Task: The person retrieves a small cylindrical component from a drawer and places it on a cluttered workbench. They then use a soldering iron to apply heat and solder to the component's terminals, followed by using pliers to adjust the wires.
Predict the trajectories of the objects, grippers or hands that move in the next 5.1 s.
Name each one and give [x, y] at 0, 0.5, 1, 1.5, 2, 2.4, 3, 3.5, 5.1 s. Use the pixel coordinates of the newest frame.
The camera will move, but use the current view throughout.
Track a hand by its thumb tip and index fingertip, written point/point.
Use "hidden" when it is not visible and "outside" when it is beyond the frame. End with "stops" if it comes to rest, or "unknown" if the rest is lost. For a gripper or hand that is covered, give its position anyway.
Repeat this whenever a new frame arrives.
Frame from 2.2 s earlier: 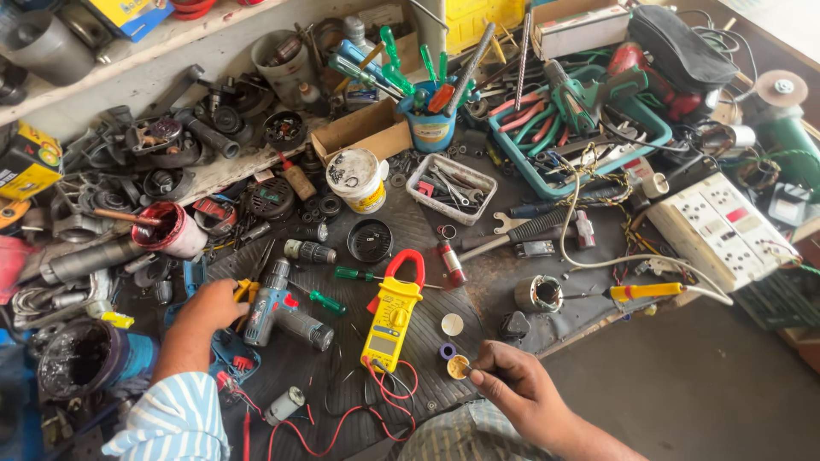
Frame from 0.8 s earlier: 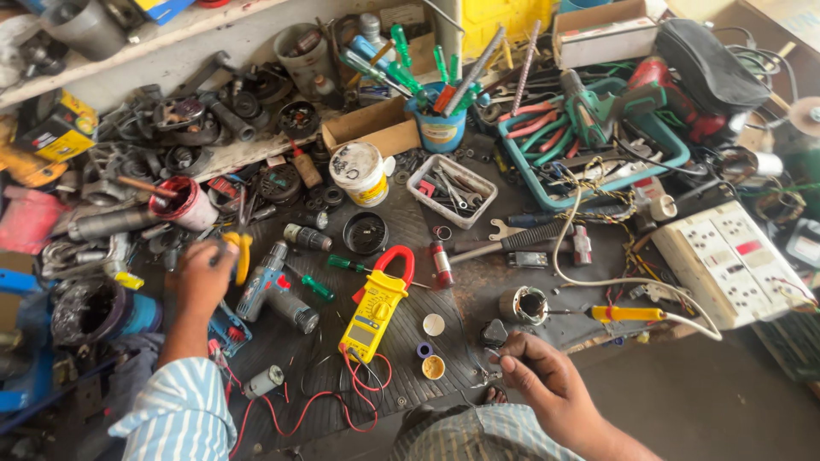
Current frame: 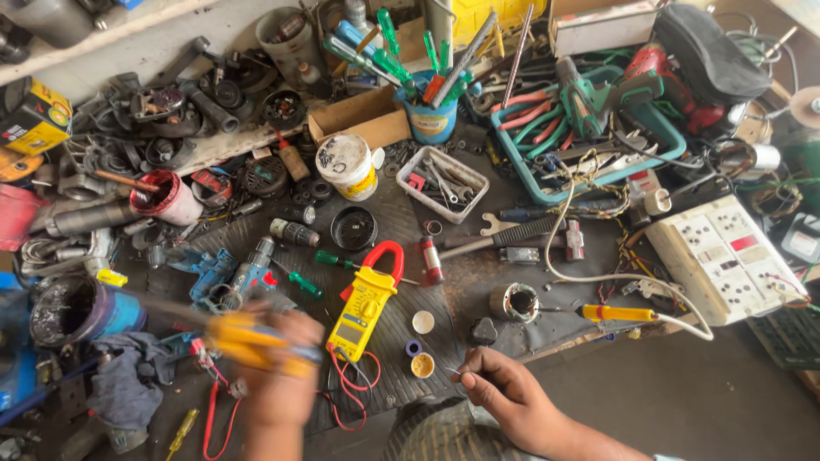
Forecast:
yellow-handled long-nose pliers: [237, 336] [435, 359] [454, 374] [453, 376] [454, 375] [453, 381] [456, 396] [290, 395] [260, 341]
short thin black wire: [454, 371] [476, 367] hidden hidden hidden hidden hidden [475, 386] hidden
left hand: [285, 351]/[271, 326] [437, 375]/[426, 324] [441, 379]/[445, 328] [434, 375]/[441, 332] [430, 374]/[443, 331] [431, 381]/[441, 338] [447, 394]/[443, 372] [359, 386]/[347, 346] [289, 333]/[316, 327]
right hand: [466, 382]/[465, 389] [489, 375]/[480, 376] [486, 382]/[486, 383] [487, 388]/[491, 390] [495, 391]/[480, 383] [490, 396]/[481, 390] [488, 403]/[488, 399] [496, 388]/[499, 398] [520, 427]/[522, 431]

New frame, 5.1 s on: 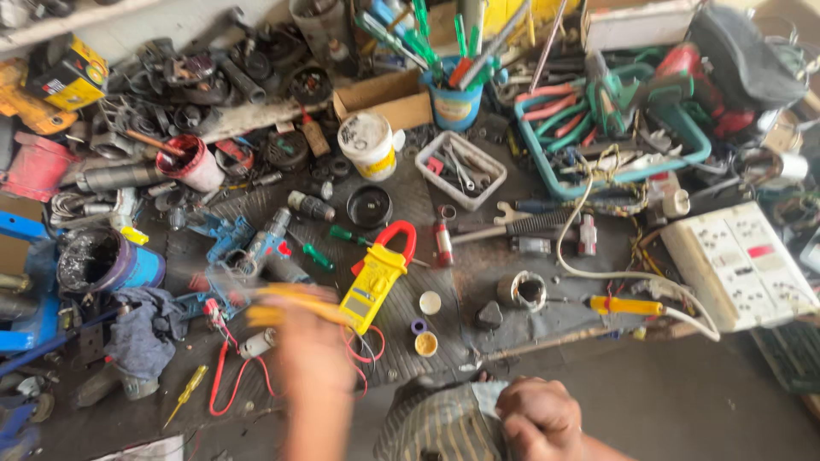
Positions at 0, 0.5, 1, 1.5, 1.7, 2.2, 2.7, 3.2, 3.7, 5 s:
yellow-handled long-nose pliers: [272, 305] [189, 274] [188, 267] stops
short thin black wire: hidden [490, 348] [416, 368] [378, 408] [384, 413] [409, 409] [430, 383] [459, 365] [461, 363] [427, 338]
left hand: [301, 298]/[326, 296] [201, 269]/[155, 262] [388, 381]/[401, 374] [355, 409]/[365, 396] [364, 418]/[366, 407] [395, 421]/[391, 413] [408, 391]/[417, 376] [451, 368]/[450, 356] [457, 374]/[452, 360] [428, 339]/[426, 327]
right hand: [518, 407]/[519, 412] [507, 354]/[506, 375] [438, 363]/[440, 394] [391, 416]/[389, 411] [394, 426]/[395, 412] [415, 422]/[422, 416] [438, 390]/[447, 384] [462, 378]/[469, 370] [465, 377]/[468, 368] [442, 334]/[438, 337]

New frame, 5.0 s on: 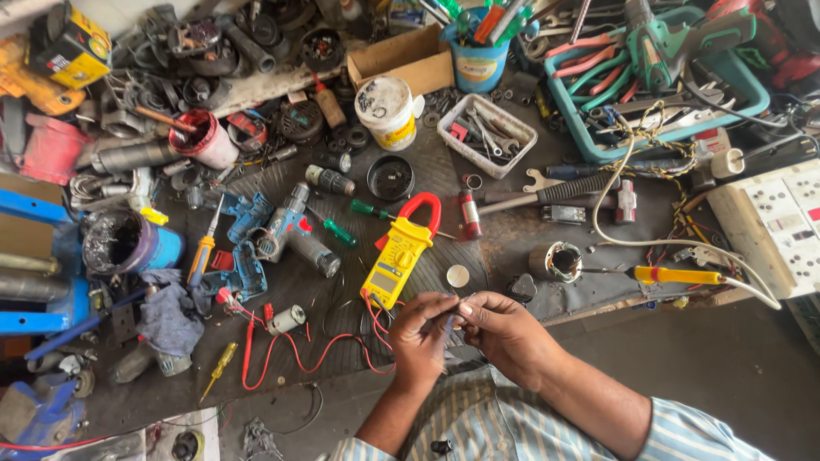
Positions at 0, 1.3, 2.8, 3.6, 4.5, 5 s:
small purple solder spool: [448, 300] [448, 300] hidden hidden [432, 318] [412, 340]
short thin black wire: [455, 311] [437, 328] [465, 291] hidden hidden [483, 288]
left hand: [456, 312]/[454, 299] [444, 328]/[436, 323] [466, 288]/[457, 291] [462, 288]/[447, 280] [429, 304]/[428, 306] [441, 338]/[437, 336]
right hand: [471, 307]/[466, 309] [457, 337]/[463, 309] [471, 360]/[472, 325] [539, 335]/[544, 322] [457, 338]/[466, 306] [461, 346]/[470, 313]

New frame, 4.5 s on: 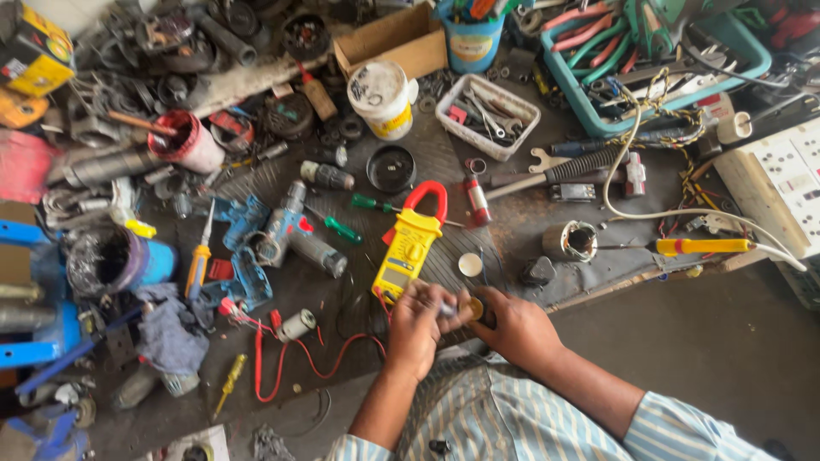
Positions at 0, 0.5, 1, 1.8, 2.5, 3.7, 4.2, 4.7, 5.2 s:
yellow soldering iron: [683, 246] [683, 246] [683, 246] [683, 246] [683, 246] [683, 246] [694, 244] [743, 270] [667, 287]
small round tin of yellow flux: [473, 309] [480, 315] [469, 328] [468, 329] [467, 318] stops
small purple solder spool: [446, 309] [431, 333] [432, 337] [425, 341] hidden hidden hidden hidden hidden
left hand: [439, 294]/[439, 297] [456, 328]/[452, 326] [455, 332]/[450, 334] [448, 338]/[441, 335] [455, 334]/[451, 327] [459, 291]/[455, 289] [460, 287]/[454, 284] [491, 304]/[483, 298] [543, 356]/[530, 347]
right hand: [471, 326]/[476, 293] [477, 334]/[483, 300] [472, 347]/[476, 310] [465, 343]/[476, 310] [528, 302]/[563, 292] [547, 306]/[562, 285] [668, 262]/[683, 239] [740, 278]/[733, 253] [685, 280]/[670, 276]

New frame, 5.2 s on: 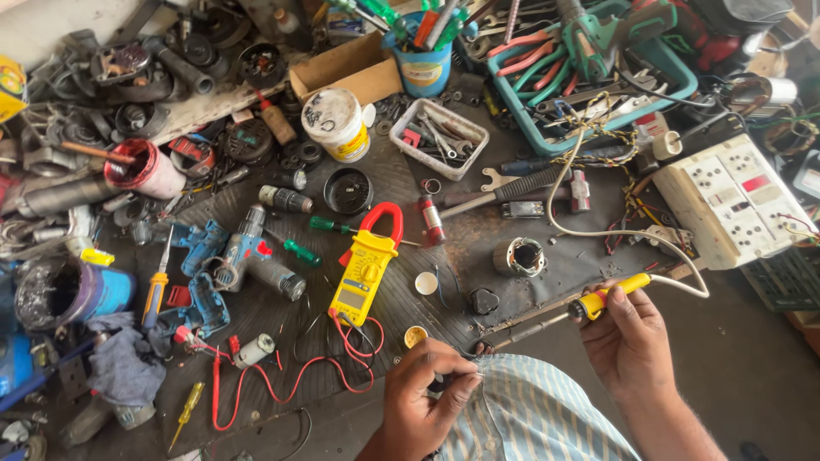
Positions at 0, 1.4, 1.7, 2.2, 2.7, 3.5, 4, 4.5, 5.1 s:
yellow soldering iron: [592, 303] [588, 306] [587, 305] [587, 307] [587, 308] [588, 308] [610, 292] [634, 297] [644, 316]
left hand: [478, 375]/[466, 367] [472, 364]/[470, 370] [472, 363]/[470, 369] [476, 365]/[473, 371] [479, 359]/[477, 368] [456, 329]/[461, 329] [413, 318]/[406, 306] [450, 303]/[445, 307] [460, 302]/[457, 295]
right hand: [620, 294]/[607, 290] [614, 296]/[600, 288] [613, 296]/[600, 288] [614, 299]/[601, 291] [614, 300]/[600, 293] [616, 299]/[602, 292] [643, 286]/[631, 280] [675, 294]/[657, 288] [682, 305]/[666, 294]

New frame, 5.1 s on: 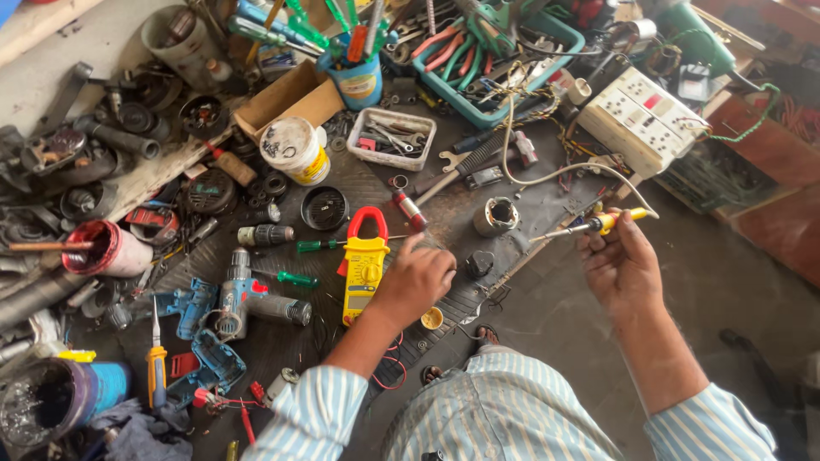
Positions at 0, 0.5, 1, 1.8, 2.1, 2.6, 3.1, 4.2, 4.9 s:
yellow soldering iron: [603, 223] [590, 214] [594, 204] [599, 207] [597, 207] [595, 205] [595, 205] [596, 211] [561, 200]
short thin black wire: hidden [477, 287] [462, 291] [487, 297] [486, 300] [492, 299] [491, 299] hidden hidden
black drill battery pack: [479, 264] [479, 264] [479, 264] [479, 264] [479, 264] [479, 264] [479, 264] [459, 252] [481, 265]
left hand: [452, 274]/[447, 269] [463, 283]/[466, 278] [459, 292]/[443, 283] [485, 297]/[473, 290] [485, 302]/[467, 295] [488, 303]/[480, 296] [480, 302]/[474, 294] [449, 262]/[443, 244] [455, 256]/[453, 255]
right hand: [628, 210]/[613, 207] [617, 205]/[603, 202] [619, 195]/[604, 191] [624, 198]/[606, 198] [623, 196]/[605, 196] [622, 195]/[607, 191] [621, 196]/[604, 192] [619, 202]/[607, 198] [578, 191]/[572, 185]

